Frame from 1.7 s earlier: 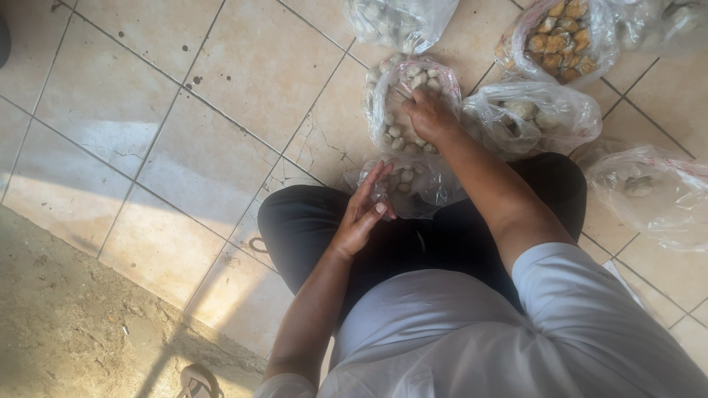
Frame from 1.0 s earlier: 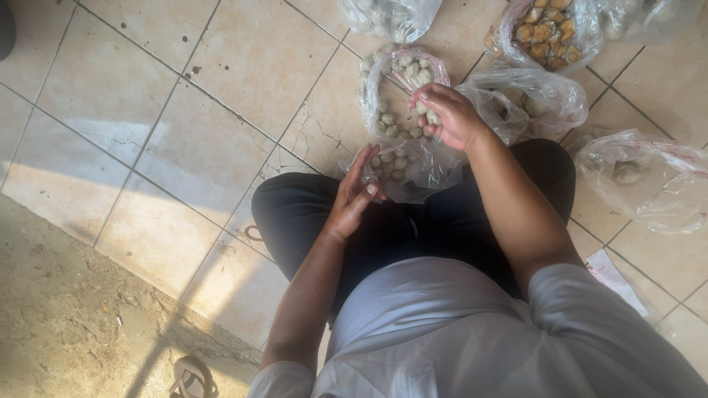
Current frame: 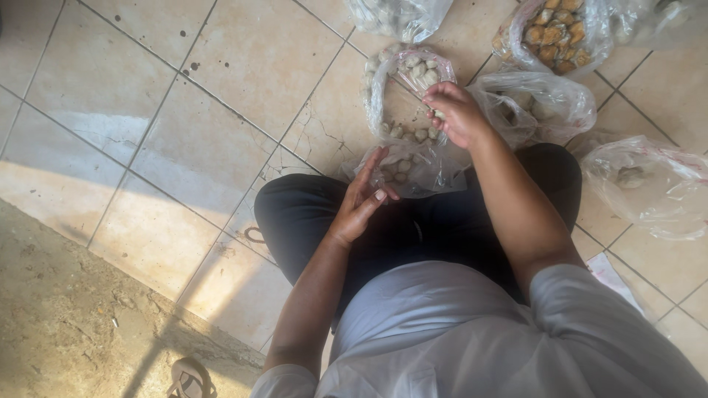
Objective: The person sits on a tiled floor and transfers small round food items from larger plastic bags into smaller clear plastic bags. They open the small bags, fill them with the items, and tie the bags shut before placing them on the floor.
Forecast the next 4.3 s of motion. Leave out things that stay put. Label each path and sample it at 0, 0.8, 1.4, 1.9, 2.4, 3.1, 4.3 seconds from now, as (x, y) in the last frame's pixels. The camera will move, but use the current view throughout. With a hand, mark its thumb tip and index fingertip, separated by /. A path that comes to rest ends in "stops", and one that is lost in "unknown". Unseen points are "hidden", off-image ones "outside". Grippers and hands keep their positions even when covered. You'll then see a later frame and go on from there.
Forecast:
right hand: (431, 104)/(431, 101) (422, 78)/(418, 63) (443, 129)/(434, 126) (416, 95)/(414, 87) (422, 104)/(415, 94) (423, 96)/(422, 81) (419, 94)/(413, 85)

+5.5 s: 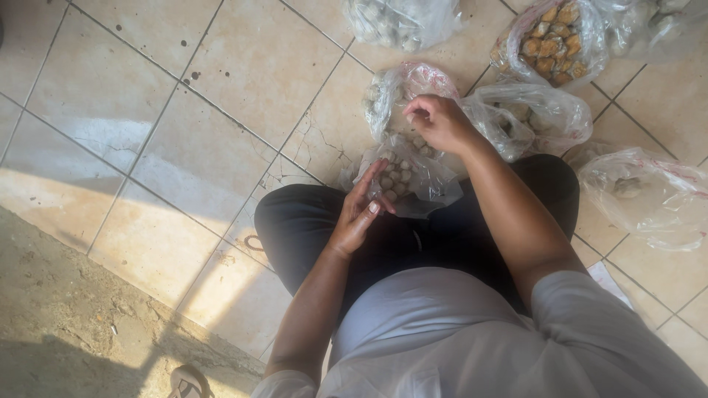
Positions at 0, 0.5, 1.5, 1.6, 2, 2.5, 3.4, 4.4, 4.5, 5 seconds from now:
small clear bag of grey balls: (407, 180) (403, 180) (405, 182) (403, 180) (402, 179) (401, 182) (400, 188) (408, 188) (407, 183) (401, 194)
left hand: (379, 204)/(379, 160) (382, 202)/(384, 161) (381, 205)/(379, 162) (380, 203)/(380, 162) (377, 201)/(376, 159) (382, 214)/(397, 191) (383, 206)/(369, 158) (400, 212)/(383, 175) (383, 203)/(364, 166) (411, 248)/(410, 237)
right hand: (409, 125)/(405, 121) (391, 86)/(386, 73) (389, 99)/(380, 88) (384, 96)/(372, 89) (404, 95)/(399, 93) (404, 151)/(398, 147) (408, 175)/(401, 172) (420, 124)/(417, 123) (431, 120)/(424, 119) (415, 136)/(412, 135)

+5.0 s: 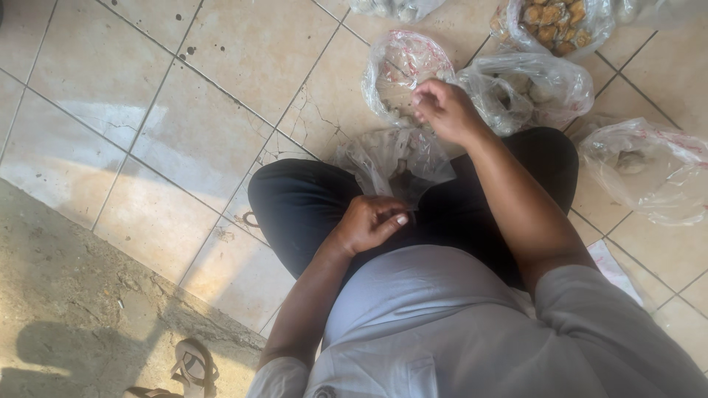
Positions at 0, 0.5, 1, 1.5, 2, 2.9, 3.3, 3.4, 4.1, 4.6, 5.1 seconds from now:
left hand: (404, 217)/(404, 207) (400, 202)/(400, 177) (378, 186)/(368, 143) (393, 203)/(403, 188) (391, 204)/(404, 188) (386, 184)/(383, 142) (408, 213)/(422, 196) (416, 226)/(425, 218) (410, 217)/(420, 210) (376, 172)/(364, 133) (386, 188)/(402, 171)
right hand: (412, 105)/(409, 105) (400, 109)/(391, 106) (391, 166)/(383, 158) (424, 121)/(416, 118) (440, 86)/(440, 87) (410, 137)/(406, 130) (440, 74)/(441, 73) (439, 70)/(441, 66) (408, 135)/(398, 124) (435, 115)/(427, 115) (403, 95)/(400, 90)

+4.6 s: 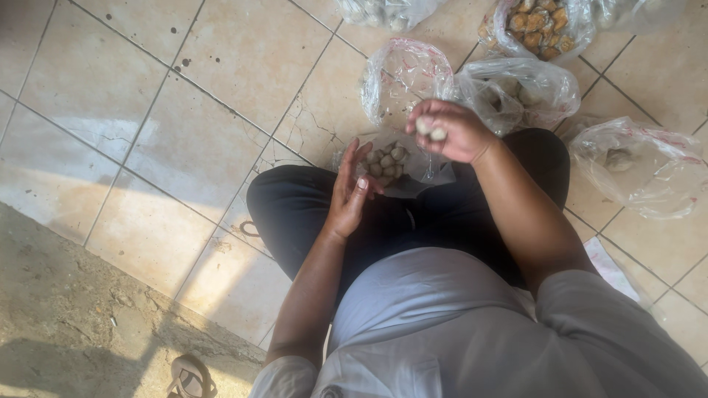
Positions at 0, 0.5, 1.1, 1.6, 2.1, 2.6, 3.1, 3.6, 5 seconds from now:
small clear bag of grey balls: (394, 165) (386, 166) (378, 165) (391, 172) (389, 167) (389, 167) (389, 167) (381, 169) (381, 172)
open clear bag with red-printed rim: (406, 82) (406, 82) (387, 90) outside stops
large clear bag full of grey balls: (387, 12) (387, 12) (387, 12) (387, 12) (387, 12) (387, 12) (387, 12) (387, 12) outside
left hand: (368, 179)/(355, 142) (379, 194)/(394, 178) (381, 189)/(398, 177) (365, 183)/(360, 142) (414, 234)/(415, 239) (406, 221)/(416, 223) (379, 194)/(399, 179) (342, 181)/(350, 146) (362, 135)/(348, 105)
right hand: (423, 123)/(416, 123) (392, 104)/(389, 100) (361, 93)/(354, 93) (403, 143)/(395, 141) (422, 122)/(419, 123) (405, 109)/(400, 102) (389, 101)/(386, 95) (373, 171)/(363, 158) (360, 46)/(359, 40)

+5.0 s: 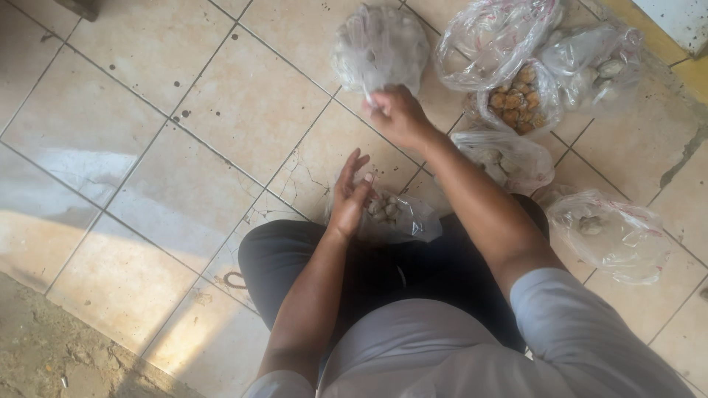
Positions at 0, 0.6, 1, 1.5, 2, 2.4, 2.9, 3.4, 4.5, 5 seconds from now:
large clear bag full of grey balls: (381, 53) (407, 133) (388, 126) (399, 139) (396, 130) (391, 123) (391, 124) (386, 120) (391, 118) (386, 125)
left hand: (372, 180)/(360, 153) (352, 180)/(368, 157) (342, 190)/(360, 154) (350, 190)/(376, 169) (331, 180)/(371, 168) (331, 181)/(367, 160) (321, 180)/(360, 155) (319, 175)/(358, 153) (342, 172)/(368, 156) (158, 140)/(83, 132)
right hand: (374, 107)/(373, 102) (468, 136)/(469, 125) (385, 156)/(379, 152) (373, 139)/(367, 134) (376, 197)/(368, 197) (388, 162)/(379, 156) (374, 149)/(372, 133) (368, 152)/(366, 143) (365, 192)/(361, 191) (381, 213)/(376, 201)

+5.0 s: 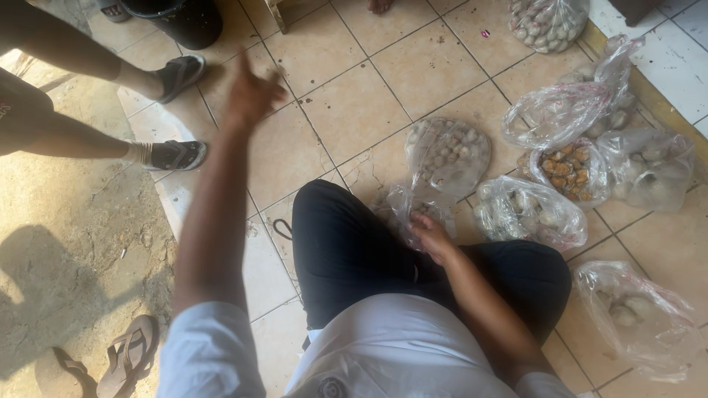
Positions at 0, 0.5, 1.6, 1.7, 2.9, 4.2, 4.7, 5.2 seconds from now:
large clear bag full of grey balls: (448, 157) (452, 140) (452, 135) (451, 136) (443, 123) (450, 111) (454, 121) (455, 114)
left hand: (280, 76)/(236, 51) (394, 176)/(375, 136) (417, 176)/(421, 174) (415, 172)/(420, 171) (395, 154)/(414, 160) (394, 142)/(418, 146) (404, 142)/(426, 154) (397, 142)/(422, 149)
right hand: (411, 225)/(411, 216) (404, 214)/(405, 206) (429, 167)/(430, 164) (431, 165)/(433, 163) (415, 165)/(412, 158) (410, 187)/(404, 184) (421, 165)/(422, 159) (436, 158)/(434, 155)

